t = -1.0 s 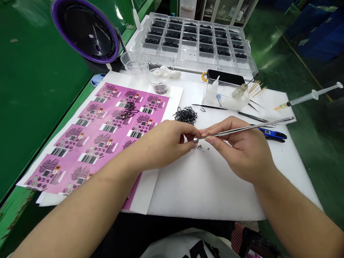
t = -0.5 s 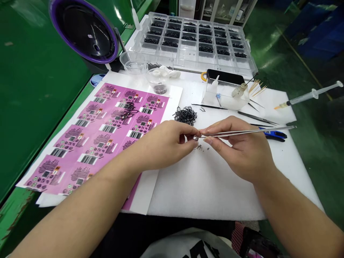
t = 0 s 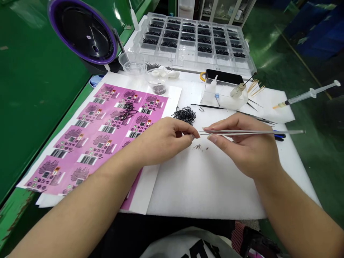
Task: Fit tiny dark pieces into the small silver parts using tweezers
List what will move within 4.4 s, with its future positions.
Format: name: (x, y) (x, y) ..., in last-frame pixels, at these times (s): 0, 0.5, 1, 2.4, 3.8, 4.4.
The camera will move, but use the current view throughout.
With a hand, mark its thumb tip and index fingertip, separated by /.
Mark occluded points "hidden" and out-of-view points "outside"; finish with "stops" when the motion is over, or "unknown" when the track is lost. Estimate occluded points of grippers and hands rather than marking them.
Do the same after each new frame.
long metal tweezers: (250, 133) (226, 134) (225, 134) (248, 141) (225, 138) (225, 137)
small silver block: (192, 136) (191, 133) (191, 133) (193, 144) (189, 130) (191, 132)
left hand: (192, 137)/(200, 140) (194, 136)/(199, 135) (193, 136)/(198, 134) (192, 148)/(199, 154) (190, 132)/(200, 134) (191, 135)/(200, 135)
right hand: (209, 137)/(212, 132) (204, 145)/(204, 143) (203, 144)/(203, 143) (206, 149)/(208, 145) (203, 147)/(201, 144) (204, 146)/(201, 145)

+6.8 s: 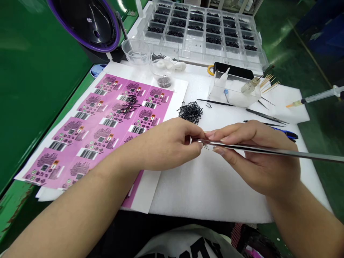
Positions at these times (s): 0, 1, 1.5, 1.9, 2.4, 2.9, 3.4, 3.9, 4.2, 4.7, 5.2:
long metal tweezers: (274, 152) (274, 157) (279, 149) (283, 118) (238, 133) (232, 136) (231, 136) (265, 126) (277, 136) (276, 139) (275, 141)
small silver block: (201, 143) (201, 143) (201, 145) (196, 136) (197, 130) (198, 131) (198, 131) (197, 131) (201, 135) stops
left hand: (202, 145)/(204, 155) (199, 146)/(206, 158) (199, 147)/(209, 156) (197, 139)/(207, 138) (199, 133)/(208, 133) (199, 135)/(208, 134) (198, 135)/(209, 135) (203, 134)/(208, 134) (207, 138)/(211, 138) (207, 139)/(210, 143) (206, 141)/(215, 141)
right hand: (217, 152)/(221, 146) (216, 155)/(219, 152) (217, 154)/(223, 145) (228, 129)/(237, 125) (211, 144)/(210, 142) (212, 144)/(210, 143) (211, 144)/(209, 142) (219, 138)/(223, 135) (220, 140)/(230, 138) (218, 143)/(225, 140) (216, 143)/(223, 138)

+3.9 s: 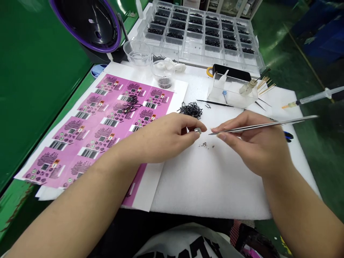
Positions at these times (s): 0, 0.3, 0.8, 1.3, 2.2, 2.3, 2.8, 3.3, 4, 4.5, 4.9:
long metal tweezers: (262, 125) (274, 134) (273, 137) (272, 139) (287, 140) (297, 132) (241, 127) (244, 147) (234, 114) (204, 121) (205, 123)
small silver block: (198, 130) (201, 134) (202, 136) (203, 137) (201, 141) (202, 141) (203, 136) (204, 136) (197, 121) (188, 109) (190, 111)
small square silver cap: hidden hidden hidden hidden (229, 128) (229, 128) (227, 126) (209, 134) hidden hidden hidden
left hand: (203, 133)/(209, 133) (207, 136)/(211, 138) (208, 138)/(210, 142) (207, 139)/(215, 140) (200, 143)/(213, 148) (199, 143)/(213, 148) (203, 142)/(213, 139) (203, 142)/(205, 150) (202, 127)/(207, 122) (197, 113)/(199, 106) (198, 118)/(202, 112)
right hand: (219, 137)/(223, 134) (220, 139)/(230, 137) (218, 141)/(225, 139) (216, 142)/(223, 137) (249, 138)/(239, 144) (282, 120)/(258, 133) (228, 129)/(225, 126) (216, 140)/(209, 131) (223, 117)/(218, 110) (201, 119)/(196, 116) (202, 124)/(202, 127)

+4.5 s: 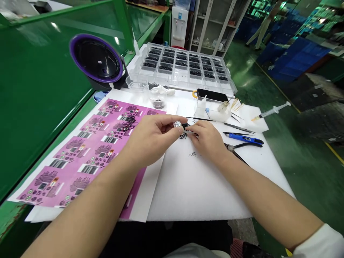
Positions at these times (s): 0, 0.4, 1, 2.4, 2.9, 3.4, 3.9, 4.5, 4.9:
long metal tweezers: (192, 134) (194, 136) (197, 134) (235, 131) (238, 141) (238, 149) (237, 149) (229, 148) (248, 130)
small silver block: (178, 125) (180, 127) (180, 128) (195, 140) (196, 140) (196, 141) (196, 141) (194, 142) (182, 142)
small black U-shaped piece: hidden hidden hidden (206, 128) (201, 137) (201, 138) (200, 138) (197, 140) (218, 122)
left hand: (184, 129)/(186, 123) (186, 132)/(189, 127) (186, 132)/(189, 129) (200, 144)/(199, 140) (200, 144)/(203, 141) (200, 145)/(203, 142) (200, 145)/(203, 143) (199, 147)/(200, 146) (185, 145)/(186, 144)
right hand: (190, 132)/(186, 131) (192, 137)/(191, 139) (197, 138)/(194, 141) (208, 129)/(206, 124) (206, 136)/(205, 131) (207, 141)/(205, 136) (207, 141)/(204, 138) (203, 141)/(198, 138) (218, 123)/(219, 120)

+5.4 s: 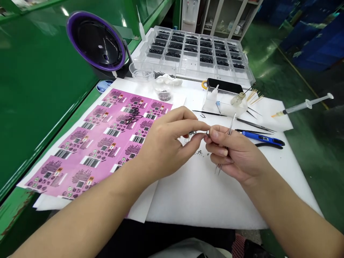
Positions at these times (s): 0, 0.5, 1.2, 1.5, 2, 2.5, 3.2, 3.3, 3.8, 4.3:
long metal tweezers: (225, 144) (250, 126) (243, 132) (229, 142) (222, 141) (221, 141) (255, 139) (255, 140) (255, 144) (250, 143)
small silver block: (186, 140) (187, 141) (187, 141) (188, 141) (184, 130) (183, 130) (193, 144) (193, 145) (194, 142) (193, 141)
left hand: (198, 132)/(211, 129) (151, 111)/(155, 114) (174, 131)/(182, 126) (188, 142)/(194, 139) (180, 134)/(186, 130) (180, 133)/(188, 130) (192, 148)/(201, 146) (192, 148)/(201, 146) (196, 148)/(199, 144) (196, 145)/(200, 144)
right hand: (210, 130)/(211, 137) (237, 115)/(227, 127) (215, 140)/(215, 141) (204, 148)/(201, 148) (203, 151)/(202, 152) (202, 151)/(201, 152) (208, 146)/(212, 144) (208, 147)/(212, 144) (207, 148)/(209, 143) (207, 146)/(207, 139)

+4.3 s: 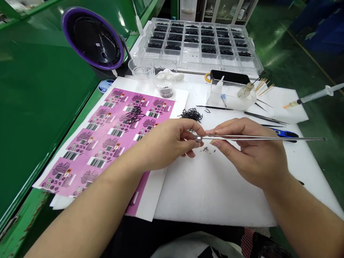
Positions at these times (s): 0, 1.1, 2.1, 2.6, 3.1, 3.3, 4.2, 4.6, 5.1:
long metal tweezers: (262, 138) (245, 129) (233, 135) (233, 135) (271, 134) (264, 143) (259, 149) (253, 161) (258, 164)
small silver block: (198, 138) (195, 132) (196, 139) (196, 139) (195, 141) (196, 144) (196, 145) (196, 145) (198, 142)
left hand: (202, 142)/(205, 141) (199, 135)/(205, 131) (198, 140)/(204, 135) (198, 142)/(204, 139) (198, 144)/(204, 145) (200, 149)/(202, 156) (198, 151)/(197, 160) (198, 149)/(202, 157) (200, 143)/(207, 155)
right hand: (214, 143)/(214, 135) (216, 142)/(218, 140) (212, 147)/(212, 146) (210, 146)/(211, 146) (217, 143)/(221, 141) (212, 150)/(216, 146) (209, 151)/(211, 150) (210, 153)/(210, 154) (212, 153)/(213, 155)

